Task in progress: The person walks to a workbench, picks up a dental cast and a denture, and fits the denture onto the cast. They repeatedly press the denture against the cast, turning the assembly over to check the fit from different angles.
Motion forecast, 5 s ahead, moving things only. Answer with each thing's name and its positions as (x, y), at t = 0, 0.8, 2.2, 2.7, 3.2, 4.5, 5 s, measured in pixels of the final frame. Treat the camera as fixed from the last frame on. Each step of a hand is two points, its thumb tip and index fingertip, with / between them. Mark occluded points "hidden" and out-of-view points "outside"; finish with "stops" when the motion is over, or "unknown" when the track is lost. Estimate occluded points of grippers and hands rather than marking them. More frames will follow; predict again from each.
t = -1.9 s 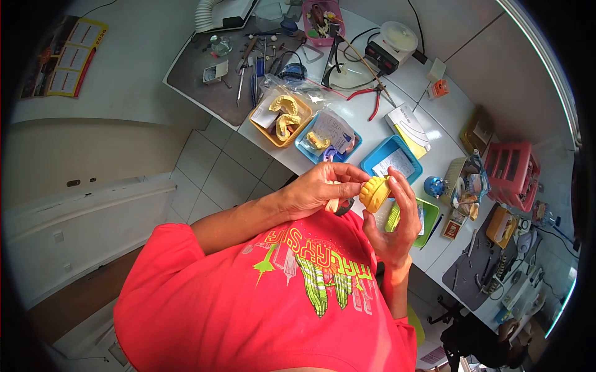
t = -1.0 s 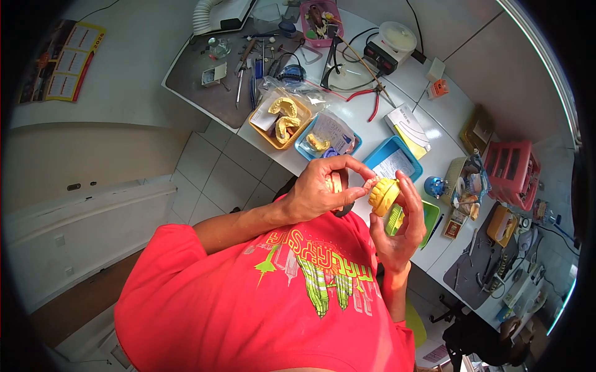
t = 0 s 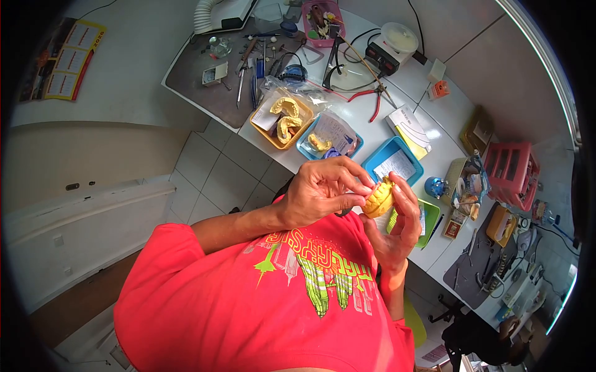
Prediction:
small partial denture: hidden (379, 193) (373, 186) (367, 184) (363, 187) (364, 182) (365, 180)
left hand: (358, 204)/(363, 192) (367, 208)/(370, 199) (359, 191)/(362, 187) (358, 186)/(364, 184) (357, 180)/(361, 185) (357, 179)/(364, 178) (358, 184)/(361, 173)
right hand: (363, 214)/(392, 186) (362, 206)/(399, 196) (356, 210)/(381, 192) (355, 211)/(379, 189) (354, 211)/(382, 185) (352, 210)/(385, 177) (352, 208)/(385, 176)

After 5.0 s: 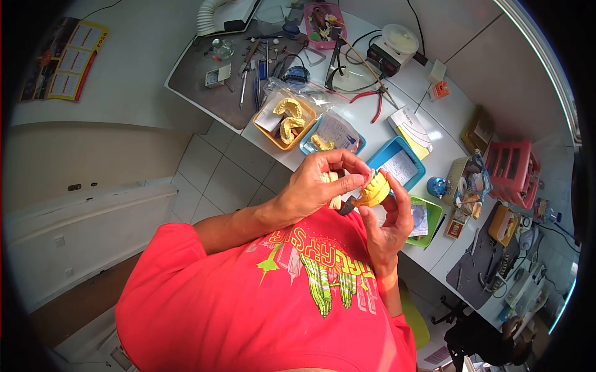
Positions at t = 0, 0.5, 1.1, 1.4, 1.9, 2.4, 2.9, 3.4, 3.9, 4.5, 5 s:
yellow dental cast: (374, 191) (366, 205) (364, 197) stops
pink dental cast: (332, 191) (327, 176) (331, 190) (342, 191) (371, 186) (386, 186) (378, 176) (375, 176) (375, 181) (374, 188) (373, 192)
small partial denture: (369, 178) (366, 177) (357, 168) (363, 165) (360, 158) (367, 162) (371, 167) (368, 172) (369, 177) (369, 180) (367, 186)
left hand: (362, 182)/(365, 171) (358, 181)/(358, 151) (350, 165)/(368, 161) (355, 160)/(367, 160) (356, 153)/(360, 149) (357, 158)/(364, 151) (361, 163)/(370, 157) (360, 165)/(370, 159) (362, 167)/(371, 162) (363, 176)/(370, 169) (363, 176)/(370, 171)
right hand: (356, 206)/(388, 174) (362, 211)/(370, 193) (367, 200)/(372, 185) (355, 209)/(372, 193) (384, 187)/(385, 178) (401, 191)/(397, 180) (357, 191)/(396, 171) (352, 194)/(391, 173) (353, 198)/(391, 178) (361, 205)/(383, 185) (368, 208)/(381, 190)

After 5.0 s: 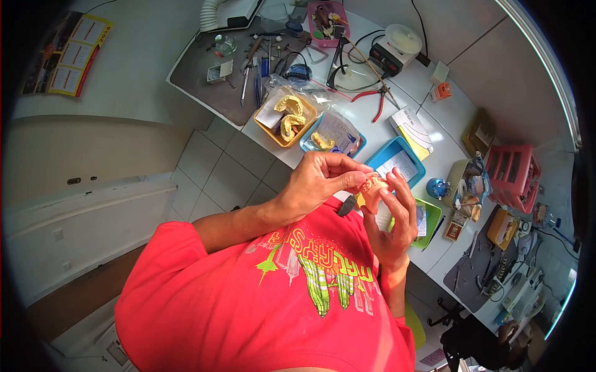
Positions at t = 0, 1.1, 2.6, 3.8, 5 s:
pink dental cast: (372, 192) (377, 189) (381, 204) (380, 202) (386, 199)
small partial denture: (367, 185) (371, 182) (373, 198) (371, 199) (380, 191)
left hand: (363, 175)/(370, 170) (363, 180)/(366, 172) (364, 195)/(377, 188) (366, 197)/(366, 175) (367, 193)/(373, 186)
right hand: (366, 207)/(380, 189) (356, 210)/(393, 184) (354, 228)/(396, 200) (364, 228)/(390, 188) (360, 214)/(392, 201)

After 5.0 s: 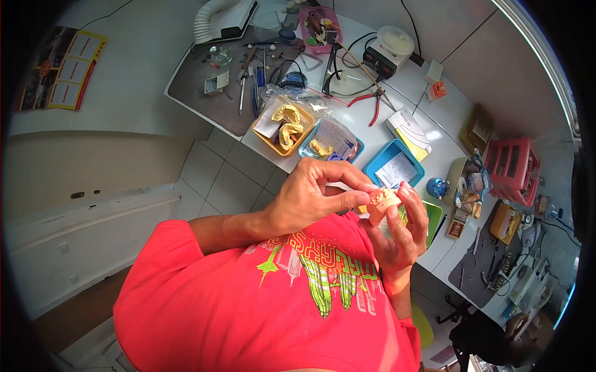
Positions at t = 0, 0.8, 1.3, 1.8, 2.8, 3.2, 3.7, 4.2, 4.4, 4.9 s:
pink dental cast: (383, 205) (385, 229) (383, 225) (381, 213) (378, 217) (382, 210) (384, 209) (392, 208) (389, 208) (383, 209)
small partial denture: (376, 197) (378, 224) (375, 219) (373, 205) (370, 210) (372, 205) (376, 202) (380, 196) (380, 200) (376, 200)
left hand: (363, 200)/(370, 193) (365, 225)/(373, 215) (369, 215)/(371, 209) (361, 204)/(373, 196) (366, 202)/(370, 196) (368, 196)/(369, 190) (369, 191)/(373, 185) stops
right hand: (359, 219)/(388, 206) (373, 226)/(373, 242) (372, 225)/(375, 234) (363, 220)/(382, 218) (354, 242)/(381, 209) (355, 236)/(389, 196) (359, 229)/(396, 195) (366, 227)/(408, 195) (364, 228)/(404, 197) (356, 229)/(398, 197)

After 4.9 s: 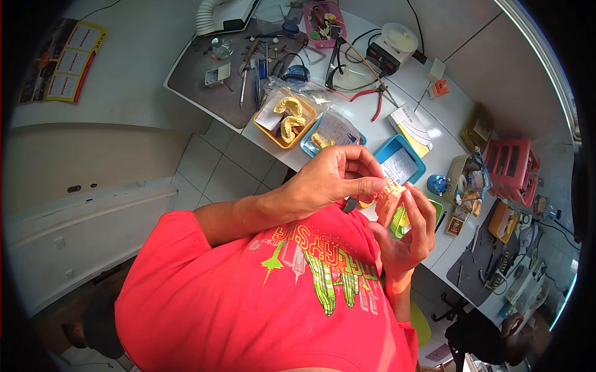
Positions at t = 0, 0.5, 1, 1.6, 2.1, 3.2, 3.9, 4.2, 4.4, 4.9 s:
yellow dental cast: (365, 203) (365, 203) (365, 203) (365, 203) (365, 203) (365, 203) (363, 197) (371, 196) (402, 187) (400, 188)
pink dental cast: (389, 202) (388, 198) (387, 198) (400, 211) (406, 194) (384, 181) (379, 160) (372, 161) (378, 169) (381, 177)
small partial denture: (383, 193) (381, 190) (380, 192) (394, 203) (398, 194) (389, 174) (383, 160) (377, 161) (384, 170) (389, 181)
left hand: (380, 185)/(377, 177) (376, 182)/(374, 177) (374, 187)/(374, 182) (377, 210)/(393, 197) (388, 191)/(398, 176) (375, 160)/(389, 173) (370, 154)/(381, 141) (367, 159)/(372, 141) (373, 170)/(377, 146) (377, 186)/(379, 154)
right hand: (362, 223)/(404, 190) (361, 221)/(403, 188) (359, 221)/(397, 189) (368, 220)/(407, 219) (386, 220)/(417, 184) (412, 171)/(398, 176) (359, 207)/(370, 188) (367, 207)/(378, 184) (391, 202)/(410, 174) (387, 211)/(415, 171)

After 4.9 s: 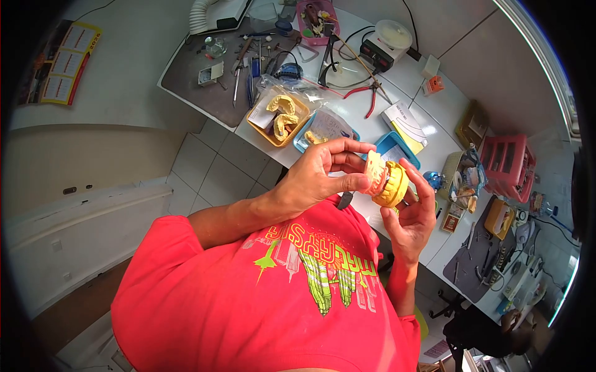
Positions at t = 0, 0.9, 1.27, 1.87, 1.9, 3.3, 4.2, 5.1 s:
yellow dental cast: (393, 185) (394, 189) (395, 190) (396, 190) (396, 190) (387, 182) (382, 190) (376, 190)
pink dental cast: (373, 174) (375, 182) (377, 183) (377, 183) (377, 183) (371, 182) (364, 193) (367, 207)
small partial denture: (382, 178) (382, 186) (384, 185) (384, 185) (384, 185) (377, 182) (371, 191) (370, 201)
left hand: (369, 182)/(372, 151) (366, 203)/(377, 154) (366, 203)/(376, 155) (369, 208)/(378, 153) (370, 208)/(379, 153) (361, 187)/(373, 158) (355, 189)/(374, 161) (351, 212)/(385, 182)
right hand: (381, 208)/(409, 168) (381, 219)/(410, 184) (379, 222)/(410, 190) (378, 222)/(410, 191) (379, 222)/(411, 191) (385, 202)/(400, 172) (384, 200)/(388, 172) (383, 206)/(385, 182)

